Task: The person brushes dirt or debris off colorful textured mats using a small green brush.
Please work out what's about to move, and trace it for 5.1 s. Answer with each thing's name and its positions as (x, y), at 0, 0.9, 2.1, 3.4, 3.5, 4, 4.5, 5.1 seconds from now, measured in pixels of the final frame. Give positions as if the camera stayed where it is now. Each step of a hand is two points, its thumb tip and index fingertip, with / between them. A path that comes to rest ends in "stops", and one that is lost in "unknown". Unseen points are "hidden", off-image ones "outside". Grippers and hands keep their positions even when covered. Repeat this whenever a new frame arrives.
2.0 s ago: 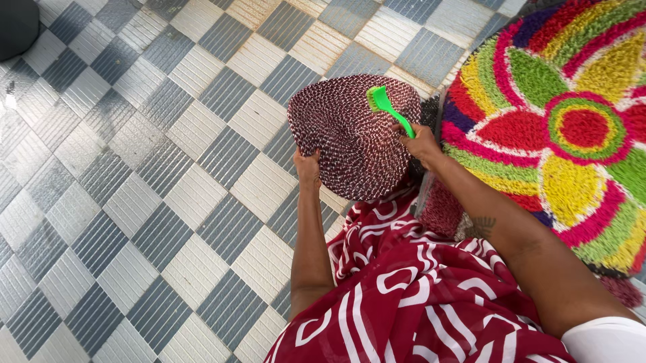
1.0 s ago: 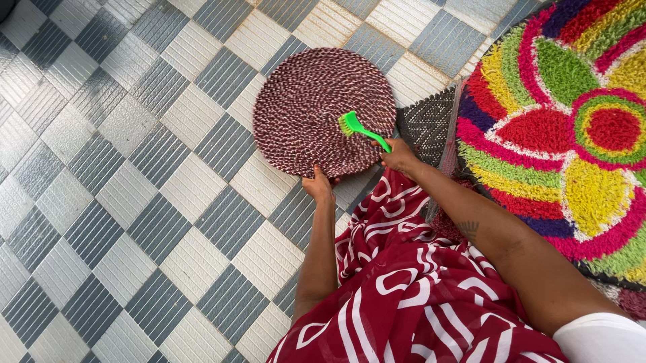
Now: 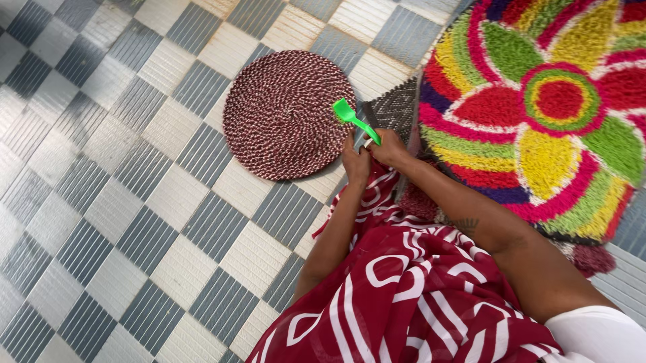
small green brush: (356, 121) (508, 114) (544, 122) (491, 148) (506, 146) (507, 146) (510, 144) (516, 178)
left hand: (361, 149)/(352, 130) (458, 142)/(454, 113) (458, 122)/(447, 100) (437, 133)/(435, 107) (434, 133)/(431, 109) (428, 132)/(426, 109) (433, 131)/(432, 111) (461, 138)/(464, 124)
right hand: (369, 146)/(369, 141) (526, 145)/(527, 140) (561, 146)/(562, 136) (518, 169)/(510, 160) (530, 162)/(526, 152) (532, 167)/(531, 158) (535, 166)/(535, 159) (546, 198)/(542, 186)

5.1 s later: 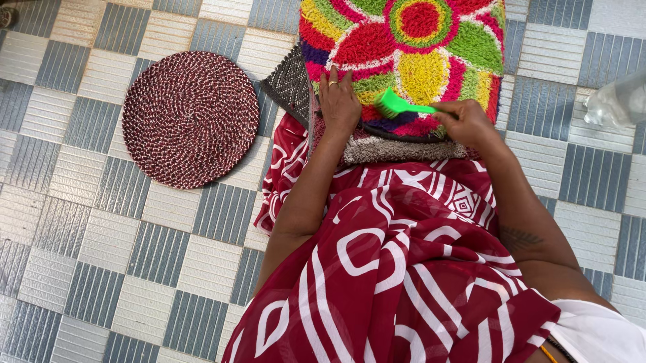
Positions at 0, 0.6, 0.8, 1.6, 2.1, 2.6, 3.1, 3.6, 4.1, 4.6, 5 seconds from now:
small green brush: (408, 107) (422, 104) (456, 93) (461, 55) (389, 41) (379, 45) (342, 33) (305, 45) (308, 45) (314, 16) outside
left hand: (350, 85)/(349, 71) (349, 86)/(348, 70) (350, 86)/(348, 71) (392, 88)/(398, 75) (398, 71)/(389, 48) (379, 63)/(386, 60) (344, 57)/(347, 54) (318, 59)/(322, 61) (317, 61)/(322, 57) (324, 31)/(326, 35) (338, 4)/(339, 14)
right hand: (436, 116)/(431, 106) (435, 114)/(429, 103) (469, 107)/(465, 97) (467, 70)/(472, 58) (400, 67)/(396, 43) (416, 62)/(416, 40) (402, 62)/(402, 44) (399, 65)/(398, 49) (399, 58)/(397, 49) (406, 56)/(402, 49) (403, 59)/(402, 54)

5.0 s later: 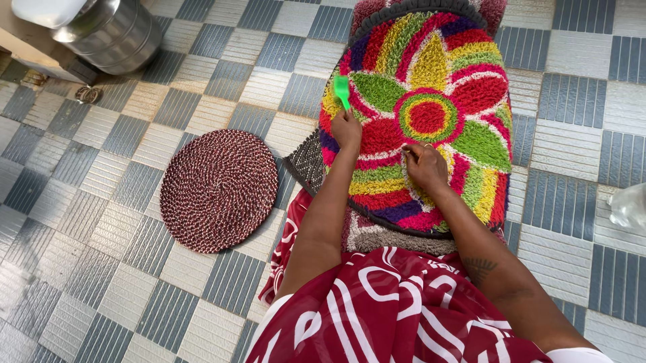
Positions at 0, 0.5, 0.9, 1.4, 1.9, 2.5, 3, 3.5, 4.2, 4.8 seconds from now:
small green brush: (343, 96) (377, 90) (356, 89) (362, 79) (384, 68) (401, 42) (405, 42) (431, 49) (441, 70) (447, 76)
left hand: (353, 109)/(354, 115) (379, 107)/(381, 112) (363, 107)/(365, 105) (366, 98)/(369, 97) (378, 90)/(378, 91) (400, 76)/(401, 74) (409, 66)/(411, 64) (430, 76)/(431, 74) (430, 92)/(431, 90) (439, 98)/(435, 99)
right hand: (407, 154)/(407, 150) (406, 152)/(405, 147) (408, 152)/(405, 145) (403, 133)/(401, 127) (402, 132)/(401, 126) (400, 124)/(402, 126) (400, 128)/(402, 123) (396, 133)/(406, 133) (443, 118)/(439, 113) (443, 112)/(444, 106)

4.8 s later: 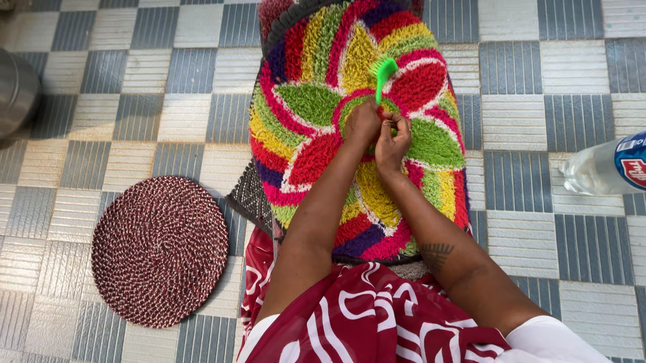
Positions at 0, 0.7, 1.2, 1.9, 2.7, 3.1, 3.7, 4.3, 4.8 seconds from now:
small green brush: (382, 82) (371, 50) (416, 87) (381, 145) (352, 144) (333, 148) (349, 162) (396, 150) (374, 167)
left hand: (379, 107)/(375, 108) (372, 79)/(373, 80) (403, 105)/(409, 108) (366, 165)/(372, 161) (349, 169)/(352, 168) (330, 182)/(326, 175) (351, 192)/(351, 187) (375, 251)/(361, 217) (374, 247)/(384, 228)
right hand: (386, 123)/(385, 116) (394, 118)/(389, 113) (401, 125)/(401, 120) (403, 135)/(400, 130) (388, 149)/(391, 142) (361, 173)/(362, 158) (359, 173)/(354, 174) (398, 163)/(400, 144) (384, 184)/(370, 170)

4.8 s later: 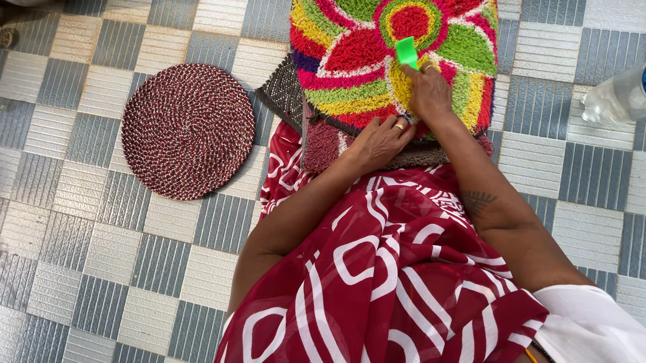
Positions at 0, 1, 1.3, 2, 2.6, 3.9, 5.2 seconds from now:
small green brush: (411, 64) (421, 61) (389, 91) (442, 60) (388, 103) (453, 21) outside
colorful flower-patterned shaggy mat: (410, 24) (401, 50) (404, 48) (407, 50) (407, 52) (401, 48) (401, 48)
left hand: (399, 140)/(413, 121) (393, 165)/(393, 150) (371, 117)/(375, 101) (340, 87)/(339, 79) (310, 91)/(289, 86) (366, 76)/(357, 55) (372, 55)/(368, 30)
right hand: (417, 83)/(405, 67) (424, 72)/(426, 57) (398, 102)/(395, 95) (446, 75)/(450, 62) (400, 107)/(397, 103) (443, 28)/(448, 13) (403, 19)/(399, 9)

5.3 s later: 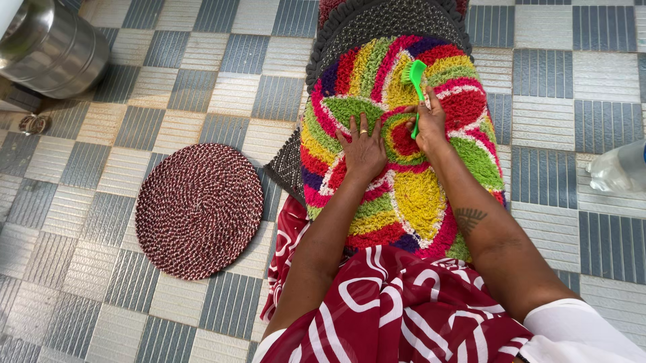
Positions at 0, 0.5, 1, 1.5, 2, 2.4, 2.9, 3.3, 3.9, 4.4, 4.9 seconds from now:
small green brush: (418, 87) (422, 78) (421, 63) (369, 73) (392, 64) (363, 76) (355, 84) (347, 97) (351, 94) (414, 65) (414, 69)
left hand: (382, 138)/(377, 119) (382, 138)/(378, 120) (382, 137)/(378, 119) (380, 138)/(377, 119) (379, 138)/(375, 121) (379, 138)/(374, 120) (378, 139)/(374, 122) (367, 143)/(370, 128) (364, 139)/(370, 132) (369, 140)/(367, 124) (368, 140)/(368, 126)
right hand: (421, 104)/(426, 90) (415, 102)/(413, 93) (415, 87)/(416, 77) (376, 96)/(373, 84) (393, 91)/(394, 75) (375, 101)/(372, 86) (370, 105)/(366, 91) (367, 116)/(357, 102) (369, 113)/(363, 102) (409, 91)/(415, 77) (414, 90)/(418, 75)

